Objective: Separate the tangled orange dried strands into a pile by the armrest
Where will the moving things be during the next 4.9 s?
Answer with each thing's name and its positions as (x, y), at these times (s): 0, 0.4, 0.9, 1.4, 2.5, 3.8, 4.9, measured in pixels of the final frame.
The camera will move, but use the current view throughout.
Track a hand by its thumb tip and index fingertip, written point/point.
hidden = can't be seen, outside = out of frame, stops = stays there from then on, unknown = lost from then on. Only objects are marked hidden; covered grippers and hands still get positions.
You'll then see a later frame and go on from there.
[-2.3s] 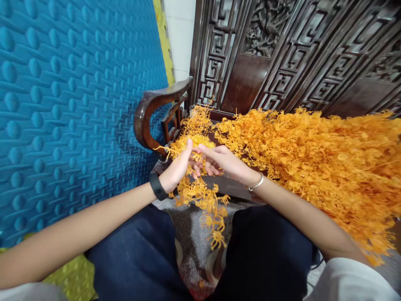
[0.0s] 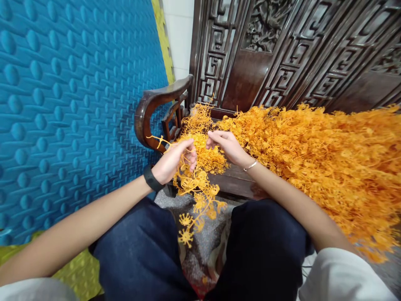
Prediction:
orange branching flower sprig: (194, 186) (193, 191) (221, 165) (241, 129) (197, 194) (175, 184) (191, 199)
left hand: (194, 139)/(194, 155) (187, 136)/(186, 152) (193, 162)/(194, 140) (178, 148)/(186, 125) (212, 159)/(201, 168) (191, 166)/(191, 164) (210, 170)/(201, 173)
right hand: (209, 134)/(207, 144) (208, 176)/(201, 175) (229, 142)/(235, 138) (264, 117)/(271, 112) (210, 148)/(213, 138) (217, 162)/(217, 161) (204, 167)/(210, 162)

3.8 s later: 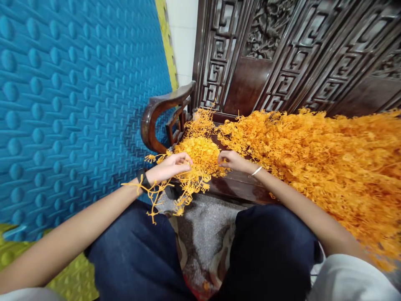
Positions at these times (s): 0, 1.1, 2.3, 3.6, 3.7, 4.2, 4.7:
orange branching flower sprig: (179, 186) (194, 200) (194, 189) (199, 196) (200, 200) (202, 191) (200, 202)
left hand: (194, 169)/(193, 166) (212, 172)/(204, 175) (203, 161)/(194, 176) (213, 165)/(208, 163) (215, 169)/(210, 170) (212, 151)/(206, 159) (212, 164)/(199, 174)
right hand: (219, 165)/(219, 164) (207, 169)/(212, 164) (230, 139)/(234, 142) (209, 162)/(207, 160) (210, 160)/(209, 159) (212, 133)/(215, 136) (229, 161)/(227, 160)

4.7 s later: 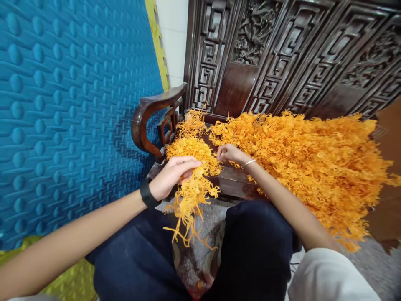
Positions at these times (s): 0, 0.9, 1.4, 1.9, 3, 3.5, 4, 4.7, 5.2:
orange branching flower sprig: (191, 199) (191, 198) (198, 195) (195, 196) (187, 207) (189, 202) (192, 205) (184, 227) (178, 210)
left hand: (202, 163)/(190, 173) (199, 163)/(195, 171) (209, 178)/(201, 175) (206, 164)/(202, 169) (192, 179)/(194, 181) (189, 176)/(194, 176) (202, 179)/(185, 178) (203, 191)/(191, 201) (195, 184)/(187, 191)
right hand: (220, 161)/(218, 160) (206, 175)/(202, 162) (204, 171)/(207, 168) (208, 156)/(213, 156) (225, 173)/(223, 174) (219, 168)/(217, 169) (207, 182)/(210, 174) (226, 143)/(229, 145) (220, 173)/(218, 173)

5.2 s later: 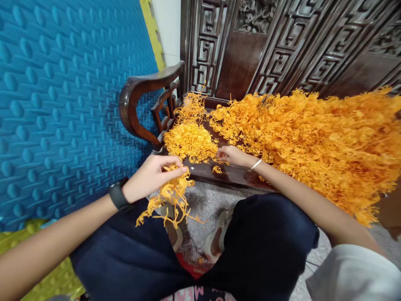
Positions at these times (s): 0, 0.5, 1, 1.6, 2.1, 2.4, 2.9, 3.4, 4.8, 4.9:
orange branching flower sprig: (172, 196) (164, 180) (168, 178) (179, 175) (185, 172) (190, 177) (191, 172) (176, 197) (183, 187) (185, 187)
left hand: (188, 170)/(182, 177) (176, 151)/(173, 156) (183, 154)/(179, 157) (189, 147)/(192, 150) (189, 152)/(192, 144) (197, 158)/(195, 158) (194, 152)/(195, 157) (190, 154)/(191, 161) (201, 163)/(192, 153) (201, 163)/(195, 153)
right hand: (220, 159)/(218, 159) (218, 170)/(219, 165) (220, 160)/(220, 155) (193, 157)/(191, 148) (193, 147)/(197, 145) (189, 143)/(197, 143) (192, 144)/(200, 143) (231, 115)/(235, 113) (196, 160)/(194, 147) (194, 157)/(194, 144)

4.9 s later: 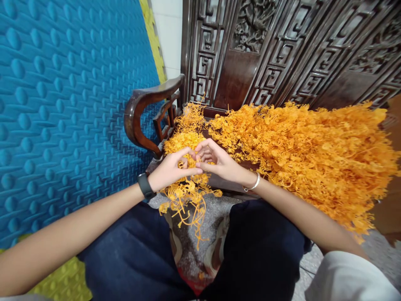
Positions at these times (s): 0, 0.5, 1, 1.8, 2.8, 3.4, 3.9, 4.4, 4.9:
left hand: (203, 172)/(197, 162) (199, 160)/(196, 168) (199, 172)/(198, 177) (200, 164)/(198, 168) (202, 165)/(196, 170) (202, 170)/(200, 172) (201, 168)/(200, 169) (201, 167)/(196, 166) (202, 162)/(193, 173)
right hand: (197, 166)/(196, 153) (201, 150)/(206, 147) (222, 151)/(221, 148) (208, 171)/(202, 165) (198, 165)/(200, 157) (219, 160)/(219, 156) (211, 152)/(207, 155) (205, 161)/(206, 158) (203, 155)/(210, 156)

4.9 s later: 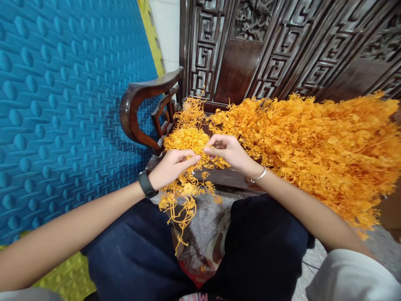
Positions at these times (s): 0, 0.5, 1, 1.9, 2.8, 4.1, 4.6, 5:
orange branching flower sprig: (183, 194) (182, 193) (170, 213) (176, 191) (169, 187) (193, 174) (193, 176) (194, 189)
left hand: (201, 157)/(193, 170) (202, 159)/(199, 162) (197, 180)/(195, 185) (193, 169)/(192, 169) (189, 157)/(188, 155) (202, 159)/(194, 163) (203, 161)/(201, 162) (205, 164)/(203, 168)
right hand: (202, 151)/(209, 151) (197, 146)/(205, 148) (229, 136)/(233, 138) (197, 175)/(194, 169) (185, 184)/(189, 181) (201, 151)/(206, 145) (199, 153)/(205, 148) (198, 157)/(204, 152)

